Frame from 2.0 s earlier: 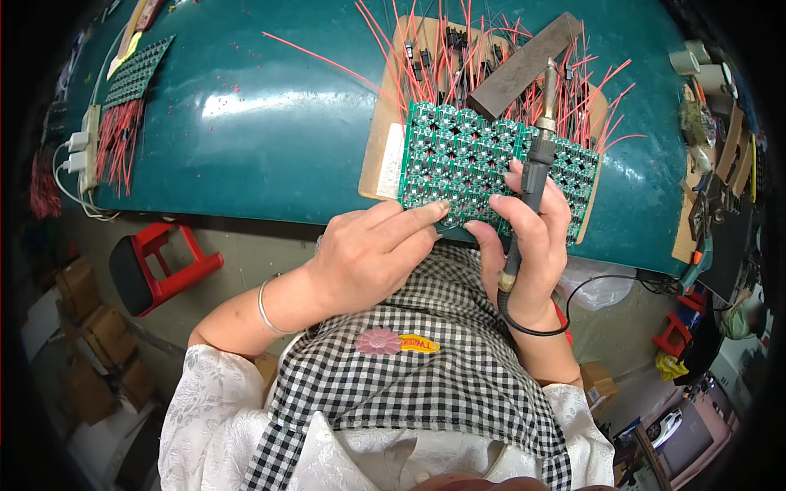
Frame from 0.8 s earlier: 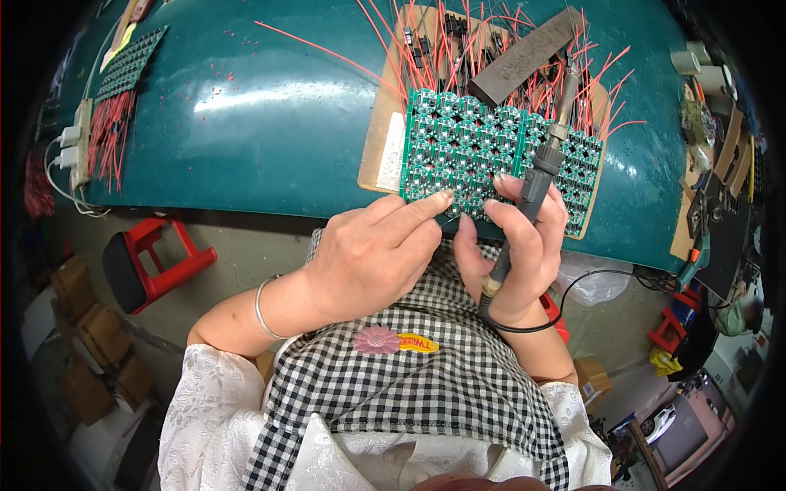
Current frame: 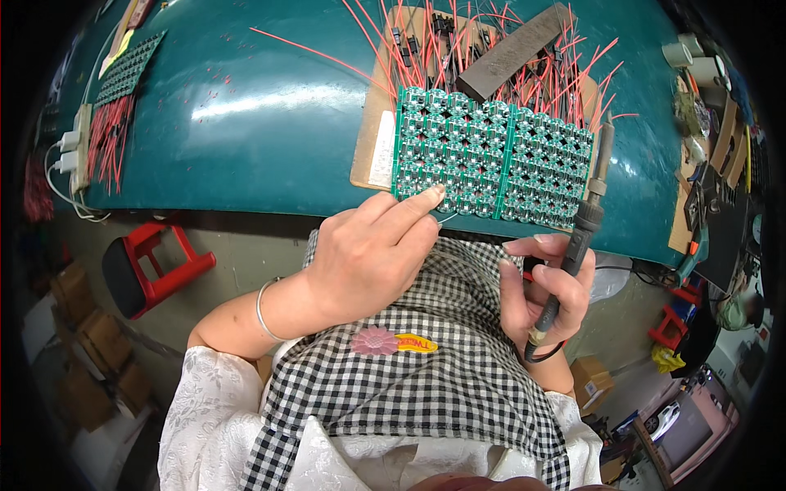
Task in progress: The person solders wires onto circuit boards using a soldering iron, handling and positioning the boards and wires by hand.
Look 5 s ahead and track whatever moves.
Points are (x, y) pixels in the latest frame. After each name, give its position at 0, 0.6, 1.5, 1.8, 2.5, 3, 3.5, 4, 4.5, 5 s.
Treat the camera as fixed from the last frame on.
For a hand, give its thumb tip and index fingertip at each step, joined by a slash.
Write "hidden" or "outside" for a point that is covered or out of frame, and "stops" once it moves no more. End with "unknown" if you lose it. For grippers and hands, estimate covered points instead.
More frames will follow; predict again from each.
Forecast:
soldering iron: (583, 230) (716, 252) (717, 143) (714, 143) (710, 146) (711, 147) (723, 151) (708, 135) (731, 167) (693, 145)
thin solder wire: (447, 218) (426, 216) hidden hidden hidden hidden hidden hidden hidden hidden
left hand: (422, 229)/(418, 231) (407, 225)/(408, 227) (401, 222)/(404, 222) (402, 222)/(408, 220) (404, 220)/(406, 219) (408, 215)/(407, 216) (406, 218)/(408, 218) (418, 221)/(415, 224) (424, 213)/(422, 215) (429, 223)/(422, 224)
right hand: (499, 264)/(534, 270) (696, 245)/(702, 241) (708, 149)/(708, 142) (703, 151)/(705, 144) (696, 145)/(701, 141) (694, 141)/(700, 139) (713, 141)/(715, 141) (707, 146)/(708, 142) (714, 155)/(720, 151) (685, 147)/(703, 141)

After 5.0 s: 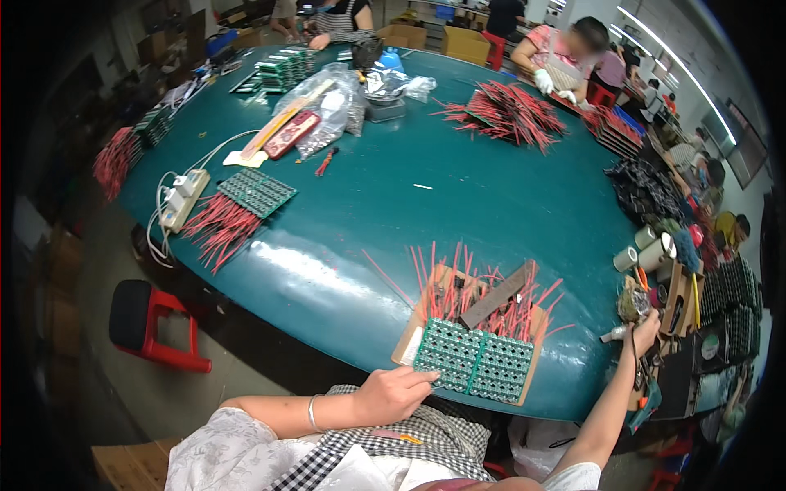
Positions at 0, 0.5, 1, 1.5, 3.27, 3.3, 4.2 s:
soldering iron: (642, 319) (675, 324) (564, 403) (580, 383) (493, 394) (493, 394) (492, 400)
long-nose pliers: hidden hidden (549, 384) (562, 378) (467, 403) stops
right hand: (635, 325)/(651, 311) (677, 316)/(681, 314) (539, 410)/(548, 412) (563, 387)/(571, 387) (481, 430)/(479, 414) (481, 430)/(479, 414) (475, 437)/(476, 417)

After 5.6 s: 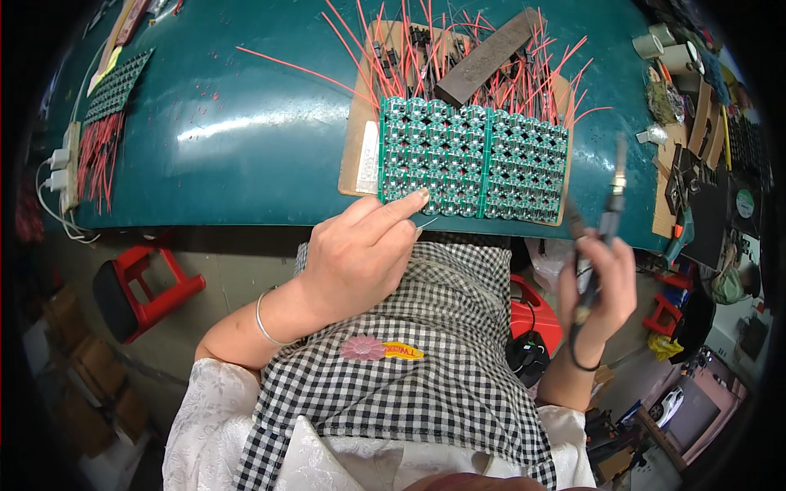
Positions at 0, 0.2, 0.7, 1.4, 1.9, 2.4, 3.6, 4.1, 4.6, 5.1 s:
soldering iron: (610, 221) (649, 209) (648, 183) (515, 89) (434, 70) (462, 62) (481, 83) (476, 86) (477, 86) (482, 79)
green circuit board panel with red wires: (474, 161) (474, 161) (474, 161) (462, 160) (471, 156) (475, 152) (493, 162) stops
long-nose pliers: (576, 226) (631, 192) (625, 158) stops
thin solder wire: (427, 222) (425, 224) (421, 231) (336, 119) hidden hidden (381, 89) (367, 113) (315, 64) (407, 158)
left hand: (408, 233)/(401, 235) (404, 235)/(402, 235) (401, 240)/(394, 242) (334, 121)/(335, 113) (377, 101)/(378, 92) (378, 127)/(390, 114) (353, 84)/(363, 72) (347, 113)/(369, 105) (317, 65)/(320, 56) (400, 136)/(406, 129)
right hand: (576, 257)/(586, 238) (618, 218)/(636, 204) (628, 177)/(642, 166) (475, 152)/(486, 111) (392, 148)/(401, 93) (413, 148)/(432, 91) (429, 170)/(448, 107) (430, 168)/(444, 106) (430, 167)/(446, 111) (431, 166)/(449, 105)

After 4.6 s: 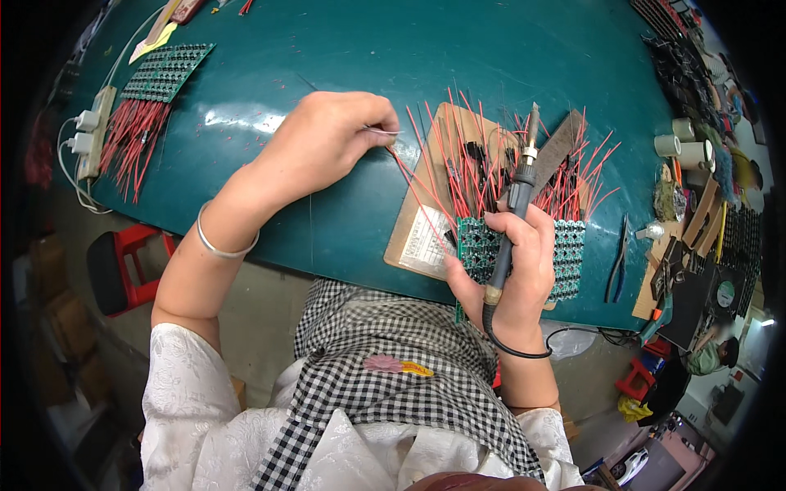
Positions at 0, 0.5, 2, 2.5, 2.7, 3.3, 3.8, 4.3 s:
soldering iron: (519, 196) (526, 194) (519, 194) (544, 191) (566, 183) (590, 178) stops
green circuit board panel with red wires: (518, 260) (518, 259) (520, 261) (526, 262) (531, 262) (551, 262) (548, 261) (544, 262)
thin solder wire: (384, 131) (445, 239) (440, 237) (450, 251) (470, 256) (492, 265) (492, 262) (485, 252)
left hand: (386, 133)/(390, 124) (443, 218)/(450, 213) (433, 217)/(443, 214) (451, 222)/(451, 218) (468, 228)/(465, 223) (498, 231)/(492, 227) (500, 228)/(496, 222) (501, 225)/(498, 224)
right hand: (464, 252)/(491, 216) (465, 252)/(495, 213) (467, 253)/(495, 213) (480, 262)/(515, 219) (497, 265)/(548, 208) (524, 269)/(588, 194) (520, 271)/(584, 195) (517, 269)/(577, 198)

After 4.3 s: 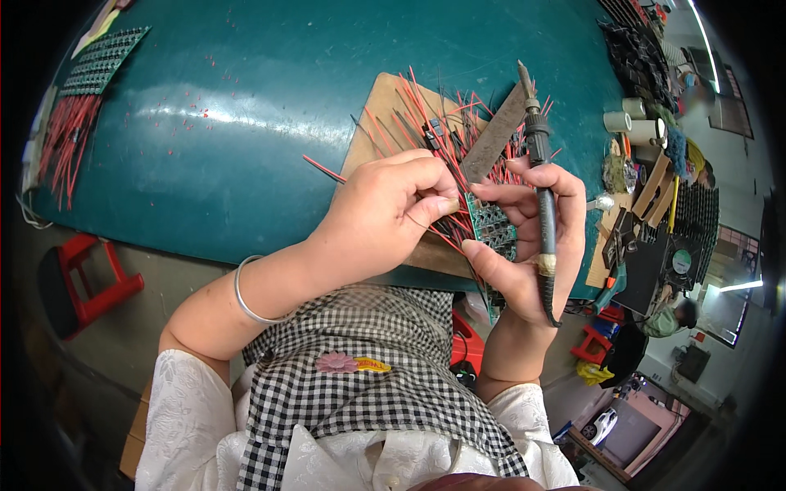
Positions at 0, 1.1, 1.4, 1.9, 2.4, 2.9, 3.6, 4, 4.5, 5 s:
soldering iron: (539, 147) (532, 151) (523, 152) (517, 190) (525, 200) (521, 200) (477, 181) (478, 180) (482, 184) (483, 192)
thin solder wire: (430, 230) (412, 217) (407, 214) (409, 228) (411, 240) (410, 240) (403, 228) (386, 219) (396, 198) (403, 202)
left hand: (445, 199)/(442, 199) (448, 206)/(448, 206) (445, 203)/(441, 202) (417, 216)/(418, 212) (411, 221)/(415, 214) (412, 220)/(415, 212) (394, 215)/(404, 205) (362, 241)/(362, 230) (388, 239)/(402, 225) (400, 249)/(391, 240)
right hand: (466, 246)/(529, 168) (465, 241)/(518, 170) (459, 239)/(506, 174) (449, 245)/(495, 214) (450, 236)/(492, 222) (450, 232)/(483, 217) (436, 232)/(444, 203) (434, 233)/(444, 200) (436, 233)/(444, 201) (439, 237)/(458, 209)

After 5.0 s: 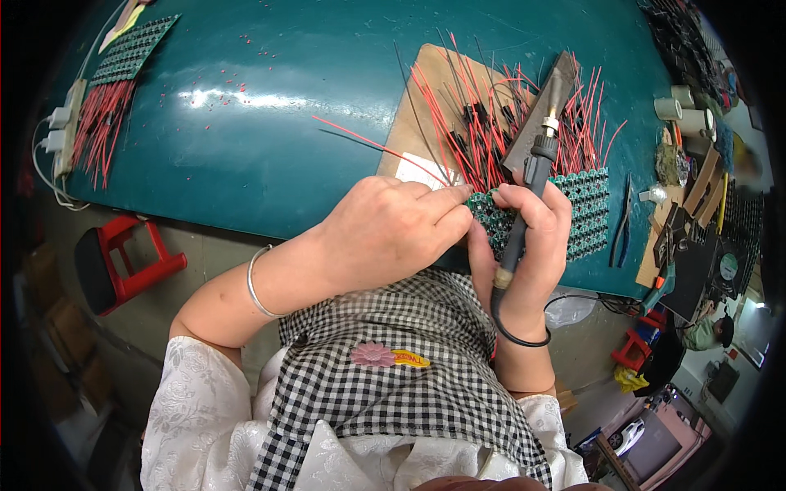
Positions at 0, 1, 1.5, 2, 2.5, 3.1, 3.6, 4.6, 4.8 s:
soldering iron: (538, 169) (540, 289) (526, 290) (505, 291) (551, 307) (612, 288) (606, 132) (526, 1) (550, 50)
green circuit board panel with red wires: (538, 221) (540, 224) (541, 225) (539, 224) (538, 224) (535, 224) (525, 231) (536, 226) (536, 217)
dark flat metal bar: (540, 117) (540, 117) (540, 117) (540, 117) (540, 117) (540, 117) (540, 117) (529, 23) (524, 1)
left hand: (447, 228)/(438, 218) (444, 219)/(441, 210) (444, 226)/(448, 213) (445, 227)/(450, 213) (441, 222)/(442, 212) (435, 220)/(441, 212) (437, 244)/(448, 235) (456, 274)/(481, 266) (453, 263)/(482, 256)
right hand: (490, 218)/(511, 186) (543, 301)/(562, 295) (519, 303)/(545, 293) (497, 309)/(522, 298) (554, 322)/(576, 317) (616, 339)/(632, 304) (582, 139)/(593, 114) (528, 27)/(520, 11) outside

